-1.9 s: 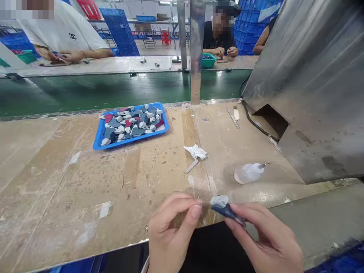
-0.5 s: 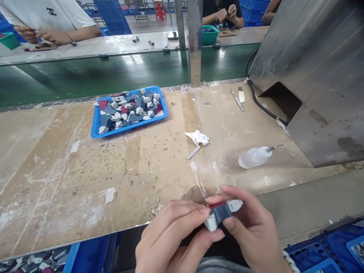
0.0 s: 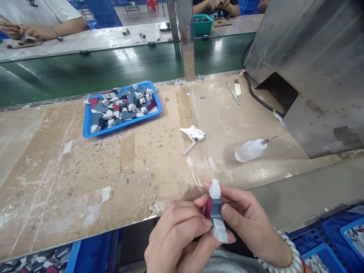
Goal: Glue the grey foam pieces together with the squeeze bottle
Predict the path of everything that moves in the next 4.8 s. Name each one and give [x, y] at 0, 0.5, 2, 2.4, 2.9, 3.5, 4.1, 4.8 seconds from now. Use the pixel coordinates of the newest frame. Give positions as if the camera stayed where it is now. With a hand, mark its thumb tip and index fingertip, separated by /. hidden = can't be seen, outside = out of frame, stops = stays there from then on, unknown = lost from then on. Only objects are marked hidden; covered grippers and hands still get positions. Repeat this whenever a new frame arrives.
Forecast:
grey and maroon foam piece with white ends: [215, 211] [214, 223] [206, 218] [204, 190] [202, 186] [207, 188] [207, 189] [209, 186]
left hand: [223, 227]/[210, 228] [238, 232]/[212, 197] [211, 227]/[212, 213] [195, 198]/[197, 193] [196, 196]/[203, 196] [211, 201]/[203, 176] [200, 191]/[201, 182] [197, 189]/[203, 182]
right hand: [219, 211]/[203, 193] [232, 233]/[203, 206] unknown

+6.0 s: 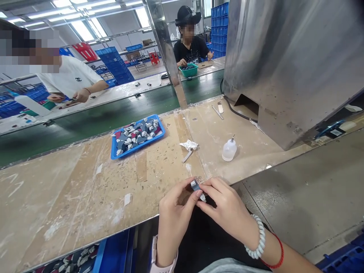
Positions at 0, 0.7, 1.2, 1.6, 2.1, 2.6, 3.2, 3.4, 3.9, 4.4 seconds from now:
grey and maroon foam piece with white ends: [198, 190] [197, 188] [199, 186] [199, 188] [198, 187] [197, 188] [185, 177] [184, 178] [187, 174] [189, 179]
left hand: [197, 192]/[194, 180] [199, 192]/[192, 178] [192, 190]/[193, 180] [193, 192]/[193, 183] [190, 190]/[193, 184] [193, 188]/[194, 182] [181, 180]/[184, 171] [180, 182]/[183, 177] [184, 182]/[184, 175] [183, 190]/[189, 182]
right hand: [200, 198]/[197, 191] [200, 198]/[201, 195] [204, 192]/[200, 191] [204, 194]/[199, 190] [205, 192]/[198, 189] [200, 195]/[197, 195] [235, 165]/[253, 150] [222, 155]/[234, 138] [223, 164]/[225, 151] unknown

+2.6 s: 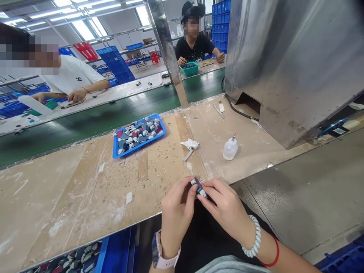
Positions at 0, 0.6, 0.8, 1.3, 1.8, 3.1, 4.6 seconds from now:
grey and maroon foam piece with white ends: [198, 187] [186, 176] [185, 177] [188, 173] [190, 178] [190, 178] [198, 186]
translucent squeeze bottle with needle tip: [230, 149] [230, 149] [230, 150] [229, 156] hidden [216, 168] [224, 148]
left hand: [194, 188]/[195, 181] [182, 179]/[185, 170] [181, 181]/[184, 177] [185, 181]/[186, 174] [184, 189]/[190, 181] [183, 189]/[190, 181] [196, 188]/[195, 173]
right hand: [201, 194]/[198, 194] [236, 165]/[255, 150] [223, 155]/[235, 138] [224, 164]/[226, 151] unknown

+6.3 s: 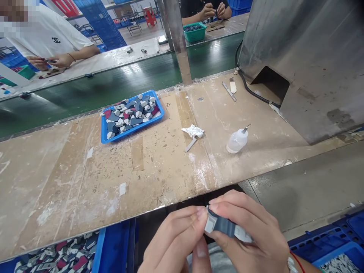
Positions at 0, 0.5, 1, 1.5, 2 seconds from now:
grey and maroon foam piece with white ends: [225, 226] [225, 221] [226, 218] [229, 230] [228, 220]
right hand: [216, 220]/[213, 218] [214, 214]/[214, 215] [216, 212]/[218, 211] [222, 223]/[216, 222] [218, 220]/[214, 208]

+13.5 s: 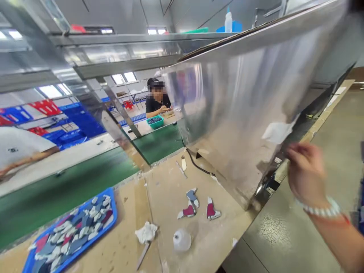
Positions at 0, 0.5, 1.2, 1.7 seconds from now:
grey and maroon foam piece with white ends: [212, 210] [232, 207] outside outside

